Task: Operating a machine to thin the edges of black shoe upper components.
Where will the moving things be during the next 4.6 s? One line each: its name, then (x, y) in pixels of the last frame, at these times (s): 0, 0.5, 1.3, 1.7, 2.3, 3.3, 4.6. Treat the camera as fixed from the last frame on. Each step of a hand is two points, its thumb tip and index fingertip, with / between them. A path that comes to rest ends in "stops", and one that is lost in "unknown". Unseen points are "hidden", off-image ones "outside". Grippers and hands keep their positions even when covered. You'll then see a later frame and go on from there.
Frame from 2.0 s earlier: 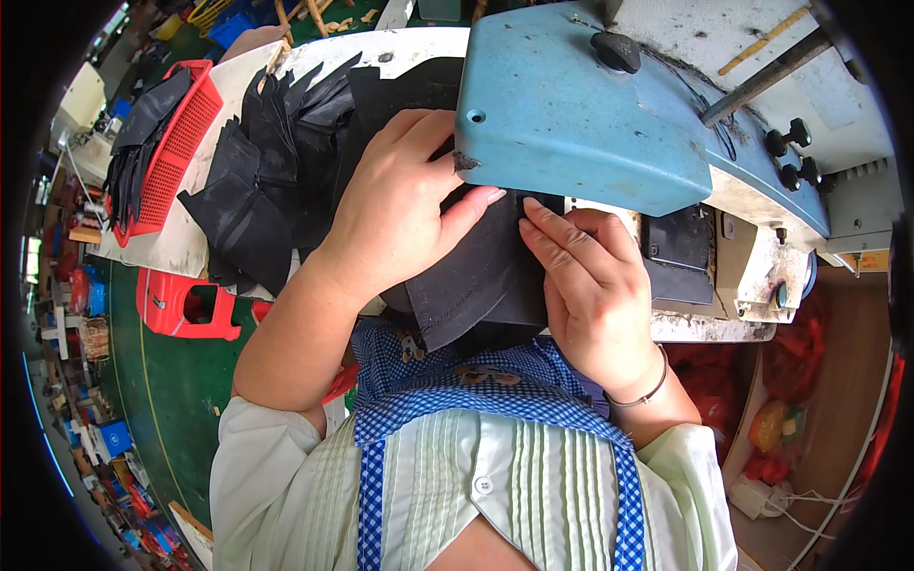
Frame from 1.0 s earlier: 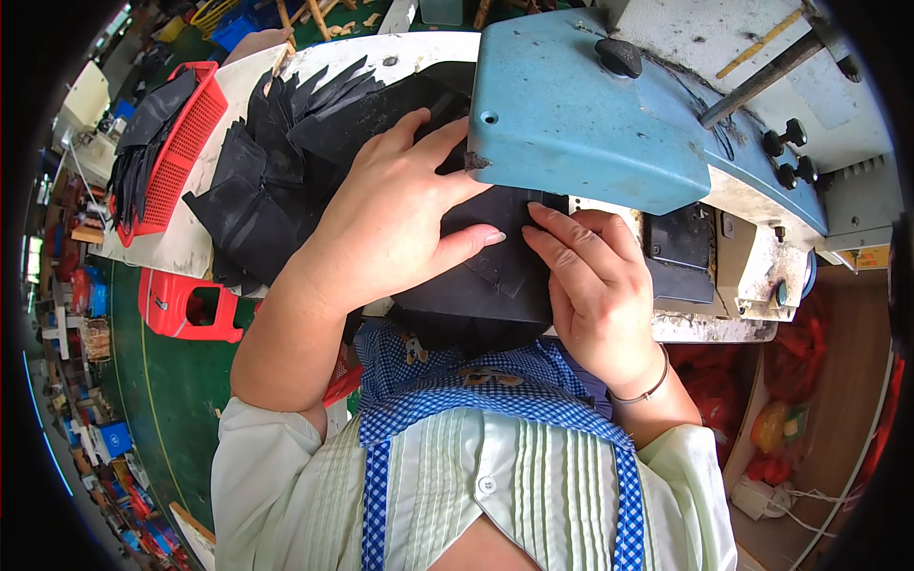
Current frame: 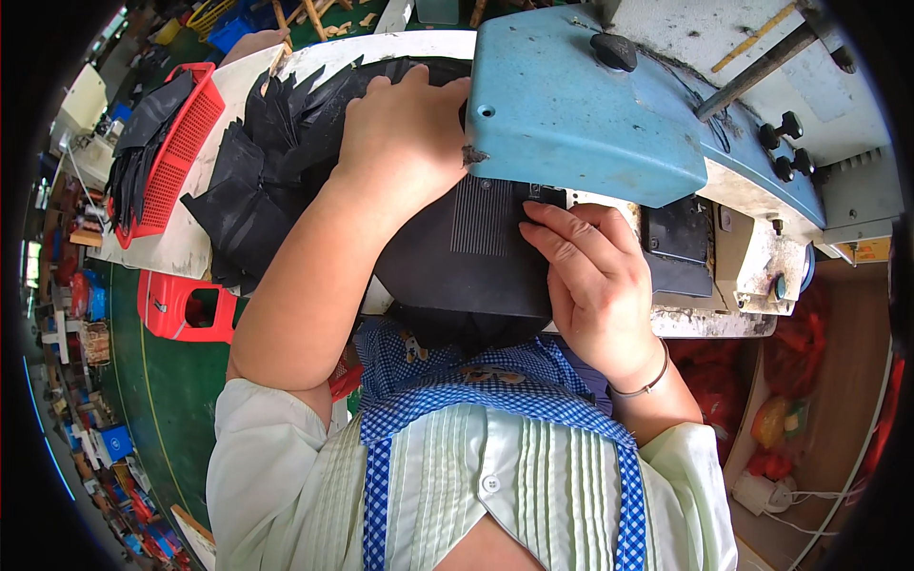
black shoe upper piece: (328, 117) (425, 266) (342, 372) (454, 290) hidden hidden hidden
black shoe upper piece: (250, 201) (250, 201) (250, 201) (251, 213) (430, 270) (504, 270) (488, 264)
left hand: (471, 140)/(454, 102) (423, 310)/(438, 267) (210, 280)/(214, 281) (239, 233)/(223, 238) (407, 290)/(383, 229) (497, 250)/(512, 200) (487, 207)/(496, 173)
right hand: (562, 259)/(533, 224) (500, 308)/(469, 269) (403, 388)/(400, 375) (486, 269)/(487, 258) (525, 320)/(495, 262) (559, 291)/(542, 229) (567, 270)/(538, 222)

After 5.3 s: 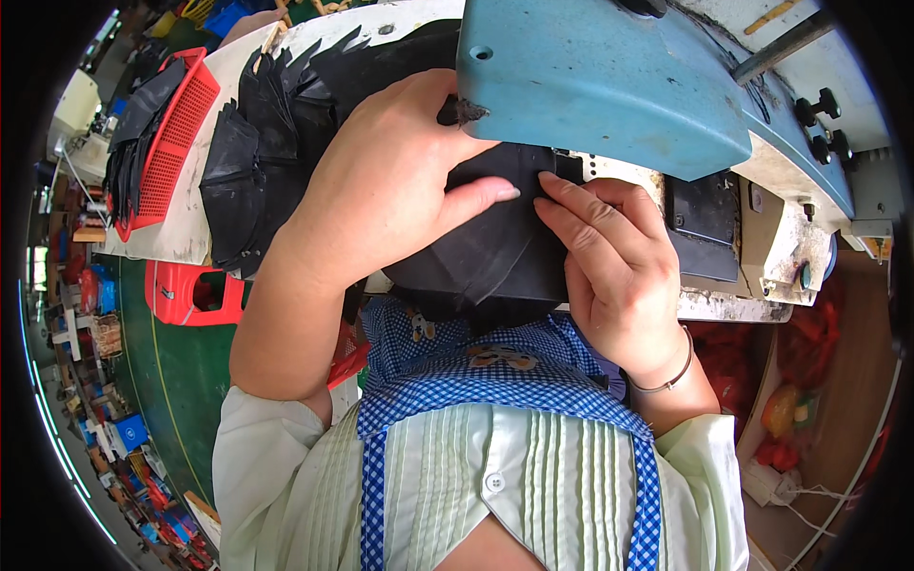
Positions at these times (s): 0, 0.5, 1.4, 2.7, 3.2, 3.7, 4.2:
black shoe upper piece: (483, 221) (467, 178) (311, 99) (353, 342) (499, 270) hidden hidden
black shoe upper piece: (233, 177) (233, 177) (233, 177) (233, 177) (257, 165) (305, 191) (492, 250)
left hand: (489, 180)/(494, 129) (482, 200)/(490, 122) (494, 107)/(461, 69) (200, 227)/(215, 215) (226, 177)/(201, 191) (215, 206)/(216, 160) (480, 263)/(494, 211)
right hand: (582, 247)/(547, 200) (582, 247)/(548, 203) (590, 232)/(551, 179) (402, 367)/(379, 352) (549, 248)/(547, 234) (547, 310)/(568, 301) (567, 278)/(543, 227)

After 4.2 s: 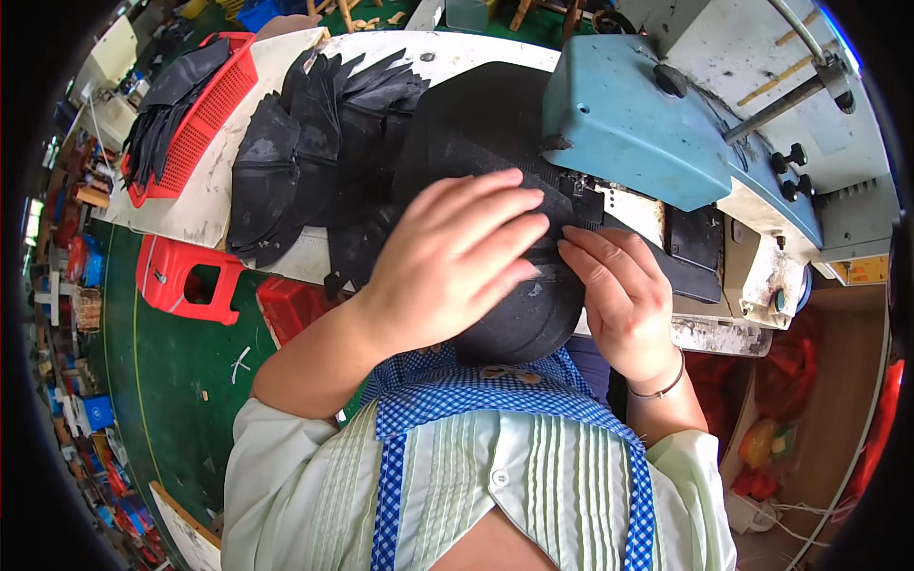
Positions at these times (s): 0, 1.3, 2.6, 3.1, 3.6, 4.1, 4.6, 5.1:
black shoe upper piece: (517, 264) (519, 254) (511, 242) (504, 197) (394, 101) (390, 84) (489, 266) (419, 295)
left hand: (515, 268)/(534, 225) (537, 213)/(552, 191) (529, 205)/(551, 172) (516, 218)/(537, 163) (520, 190)/(506, 139) (520, 144)/(506, 105) (469, 289)/(490, 245) (310, 194)/(313, 187)
right hand: (583, 289)/(570, 243) (592, 273)/(582, 220) (595, 253)/(577, 217) (591, 250)/(576, 220) (586, 266)/(578, 225) (588, 249)/(583, 223) (546, 264)/(554, 209) (454, 302)/(455, 275)

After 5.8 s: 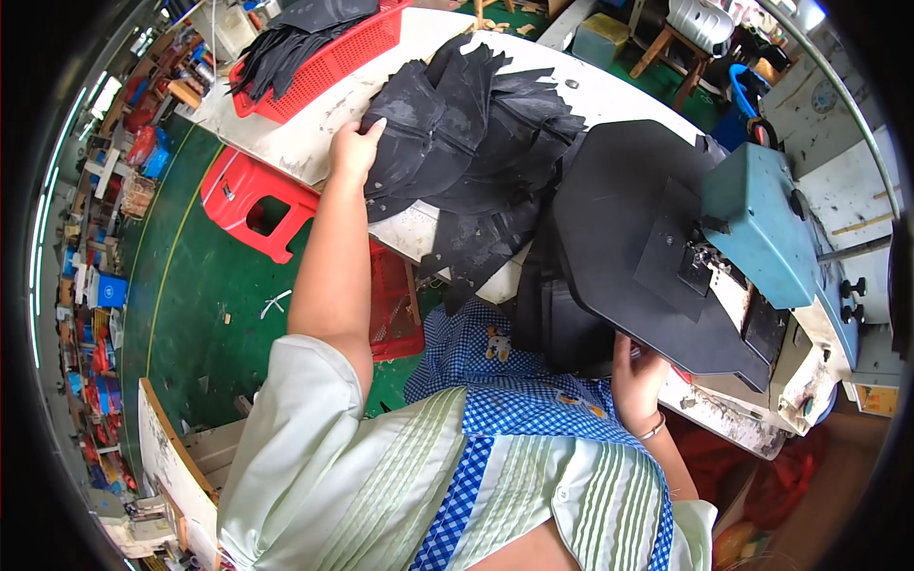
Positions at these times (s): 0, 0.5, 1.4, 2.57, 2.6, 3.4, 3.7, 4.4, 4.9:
black shoe upper piece: (400, 131) (558, 230) (625, 316) (624, 297) (624, 297) (627, 282) (636, 252) (576, 119) (582, 107)
left hand: (381, 123)/(357, 125) (531, 259)/(521, 166) (656, 293)/(675, 252) (665, 267)/(677, 241) (666, 266)/(678, 238) (651, 262)/(671, 228) (639, 283)/(668, 234) (651, 250)/(660, 187) (646, 202)/(641, 142)
right hand: (618, 335)/(635, 320) (639, 343)/(675, 338) (688, 326)/(692, 286) (693, 321)/(691, 276) (693, 321)/(691, 276) (686, 316)/(692, 276) (686, 316)/(691, 279) (689, 321)/(687, 285) (694, 310)/(695, 283)

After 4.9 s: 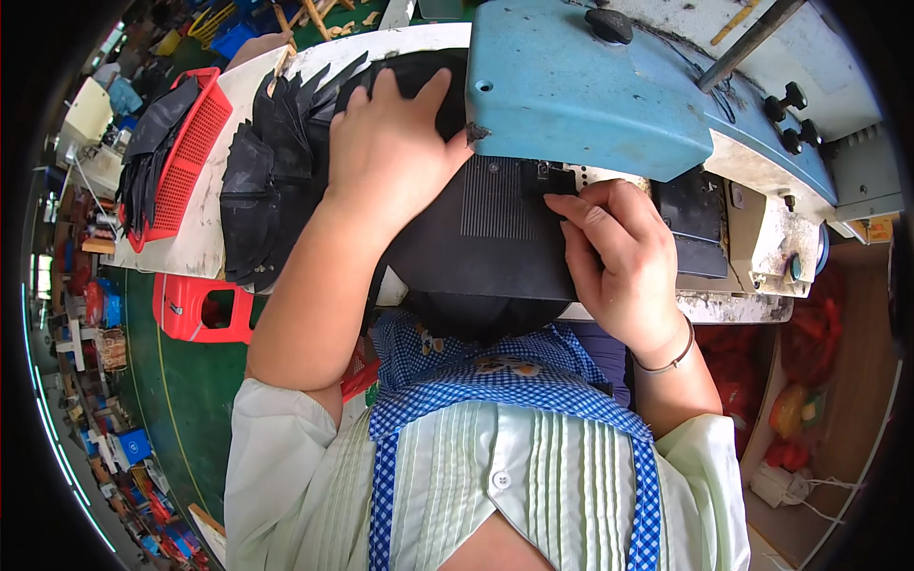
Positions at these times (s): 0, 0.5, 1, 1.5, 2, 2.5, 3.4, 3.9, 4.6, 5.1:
black shoe upper piece: (357, 89) (417, 268) (399, 285) (434, 274) (489, 293) hidden hidden hidden hidden hidden
black shoe upper piece: (247, 193) (247, 193) (247, 193) (247, 193) (251, 184) (437, 254) (503, 262) (489, 249) (482, 232) (484, 226)
left hand: (473, 137)/(439, 81) (392, 247)/(380, 193) (321, 237)/(324, 233) (217, 275)/(213, 280) (246, 186)/(222, 189) (409, 250)/(276, 182) (507, 231)/(522, 184) (503, 200)/(516, 176) (490, 176)/(495, 146) (496, 192)/(507, 151)
right hand: (579, 225)/(556, 197) (480, 289)/(454, 257) (468, 279)/(435, 196) (495, 282)/(496, 263) (563, 301)/(565, 290) (535, 298)/(511, 239) (579, 264)/(562, 213) (574, 270)/(558, 209) (576, 259)/(546, 205) (574, 255)/(544, 208)

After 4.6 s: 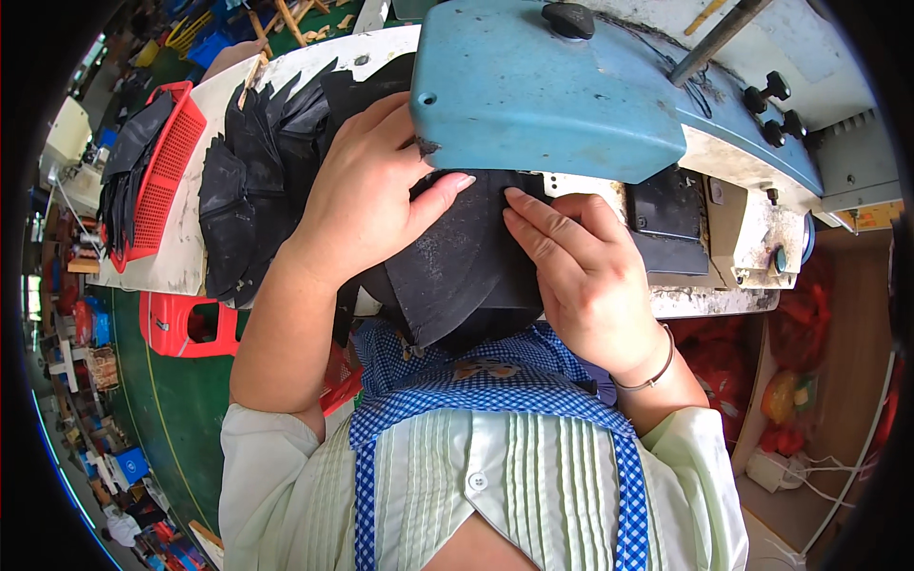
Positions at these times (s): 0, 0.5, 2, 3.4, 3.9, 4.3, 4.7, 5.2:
black shoe upper piece: (450, 243) (452, 238) (301, 117) (378, 340) (375, 353) (478, 293) (472, 303) (472, 303)
black shoe upper piece: (224, 207) (224, 207) (224, 207) (224, 207) (224, 207) (224, 207) (240, 200) (205, 219)
left hand: (456, 183)/(459, 152) (462, 200)/(471, 158) (466, 166)/(431, 111) (335, 272)/(331, 258) (183, 247)/(205, 269) (235, 236)/(221, 229) (239, 198)/(214, 201) (189, 190)/(184, 164)
right hand: (549, 264)/(514, 212) (547, 261)/(512, 215) (544, 229)/(512, 188) (420, 315)/(411, 287) (436, 325)/(429, 304) (531, 262)/(528, 244) (530, 276)/(536, 264) (540, 329)/(539, 328)

